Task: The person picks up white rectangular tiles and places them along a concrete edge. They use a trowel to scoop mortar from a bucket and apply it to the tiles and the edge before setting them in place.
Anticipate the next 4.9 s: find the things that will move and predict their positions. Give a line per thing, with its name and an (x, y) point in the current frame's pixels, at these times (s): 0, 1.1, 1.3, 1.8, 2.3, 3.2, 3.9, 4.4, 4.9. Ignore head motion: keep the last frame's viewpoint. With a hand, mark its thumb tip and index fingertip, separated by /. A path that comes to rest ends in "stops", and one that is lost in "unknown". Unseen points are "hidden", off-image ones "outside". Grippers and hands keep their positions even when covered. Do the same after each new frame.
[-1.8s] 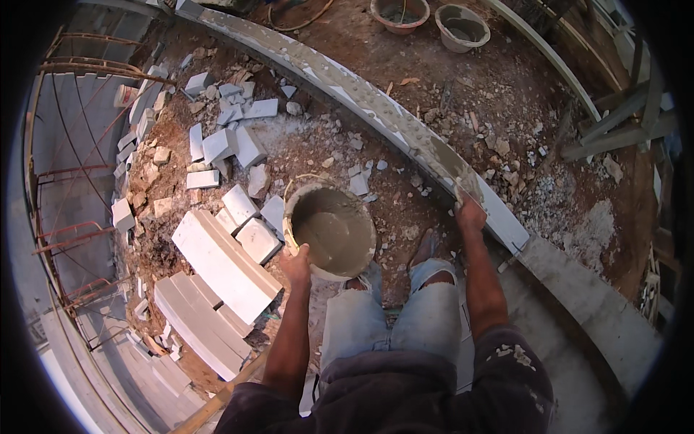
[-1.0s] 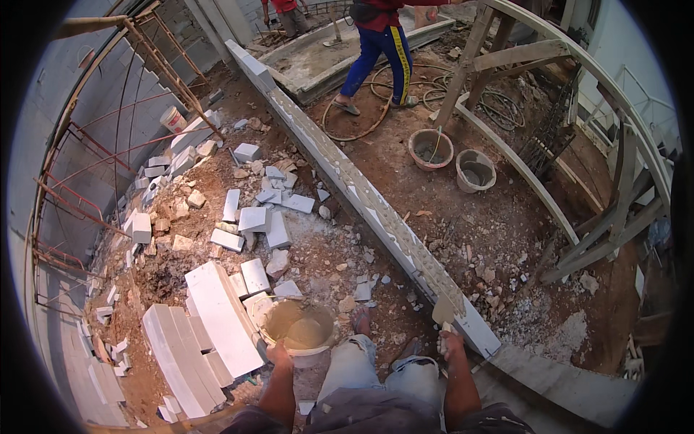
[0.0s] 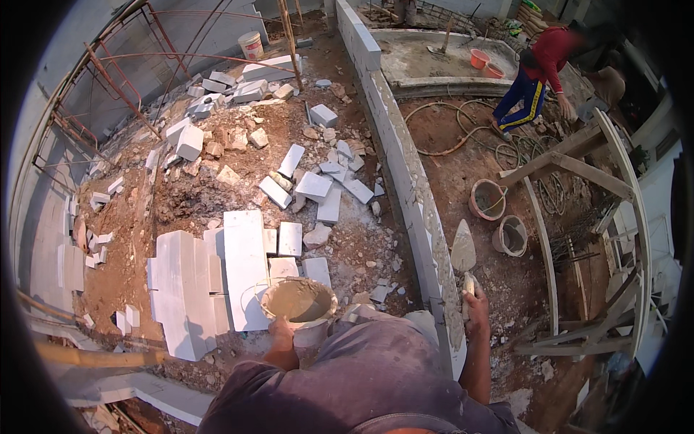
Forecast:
pink mortar bucket: (298, 308) (293, 294) (291, 282) (286, 205) (322, 131) (355, 129) (343, 134) (348, 135) (347, 141)
mortar-covered trowel: (465, 260) (402, 166) (383, 154) (352, 139) (325, 154) (359, 129) (341, 144) (344, 129) (348, 114)
left hand: (291, 322)/(283, 318) (284, 312)/(286, 314) (294, 305)/(292, 310) (274, 220)/(267, 223) (300, 135)/(293, 133) (334, 129)/(328, 123) (317, 126)/(312, 122) (322, 128)/(319, 125) (325, 130)/(319, 126)
right hand: (465, 295)/(467, 281) (414, 188)/(412, 179) (393, 175)/(390, 165) (365, 162)/(361, 159) (347, 153)/(343, 152) (377, 147)/(376, 145) (364, 152)/(363, 150) (366, 149)/(359, 141) (366, 124)/(359, 120)

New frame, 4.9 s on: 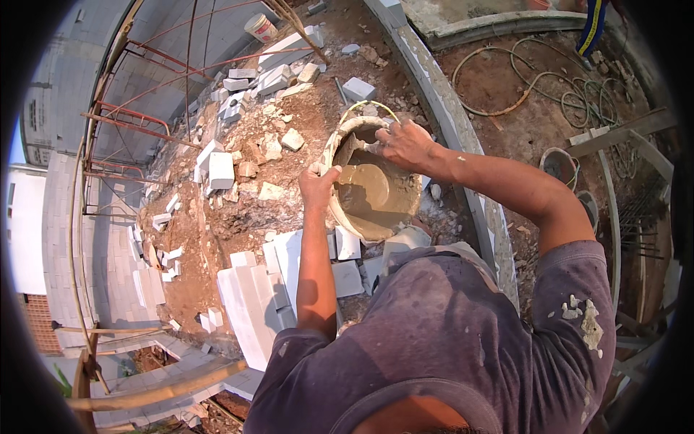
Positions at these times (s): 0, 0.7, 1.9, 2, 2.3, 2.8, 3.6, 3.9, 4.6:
pink mortar bucket: (372, 177) (380, 173) (404, 173) (394, 180) (381, 168) (341, 161) (359, 111) (364, 117) (370, 132)
mortar-covered trowel: (363, 143) (383, 152) (428, 207) (421, 214) (395, 187) (348, 164) (363, 106) (367, 101) (374, 123)
left hand: (340, 172)/(333, 165) (347, 175)/(340, 167) (387, 168)/(381, 164) (382, 171)/(377, 169) (354, 166)/(347, 163) (317, 158)/(311, 155) (340, 107)/(331, 111) (350, 106)/(343, 111) (352, 126)/(351, 132)
right hand: (391, 153)/(381, 147) (422, 170)/(415, 163) (437, 212)/(437, 199) (430, 224)/(426, 210) (418, 192)/(405, 181) (376, 173)/(368, 166) (383, 97)/(382, 100) (385, 103)/(377, 101) (384, 127)/(384, 125)

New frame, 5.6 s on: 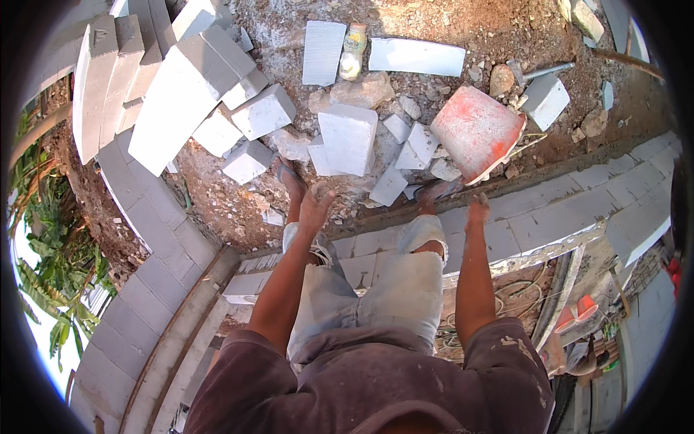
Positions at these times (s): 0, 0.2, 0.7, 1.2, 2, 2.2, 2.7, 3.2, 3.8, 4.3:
pink mortar bucket: (479, 133) (479, 133) (470, 114) stops
large white rectangular block: (173, 106) (173, 106) (173, 106) (173, 106) (184, 119) (194, 139) (230, 177) (244, 233) (199, 229) (199, 228)
left hand: (332, 192)/(325, 182) (296, 213)/(294, 209) (288, 231)/(288, 225) (331, 238)/(329, 230) (205, 138)/(225, 113) (212, 150)/(220, 121) (240, 220)/(256, 200) (218, 300)/(245, 274) (139, 304)/(146, 292) (145, 303)/(156, 294)
right hand: (473, 196)/(482, 190) (466, 191)/(477, 189) (471, 140)/(480, 123) (481, 133)/(479, 106) (161, 70)/(178, 49) (191, 101)/(201, 77) (259, 184)/(265, 152) (252, 245)/(278, 239) (395, 126)/(396, 122) (528, 86)/(506, 80)

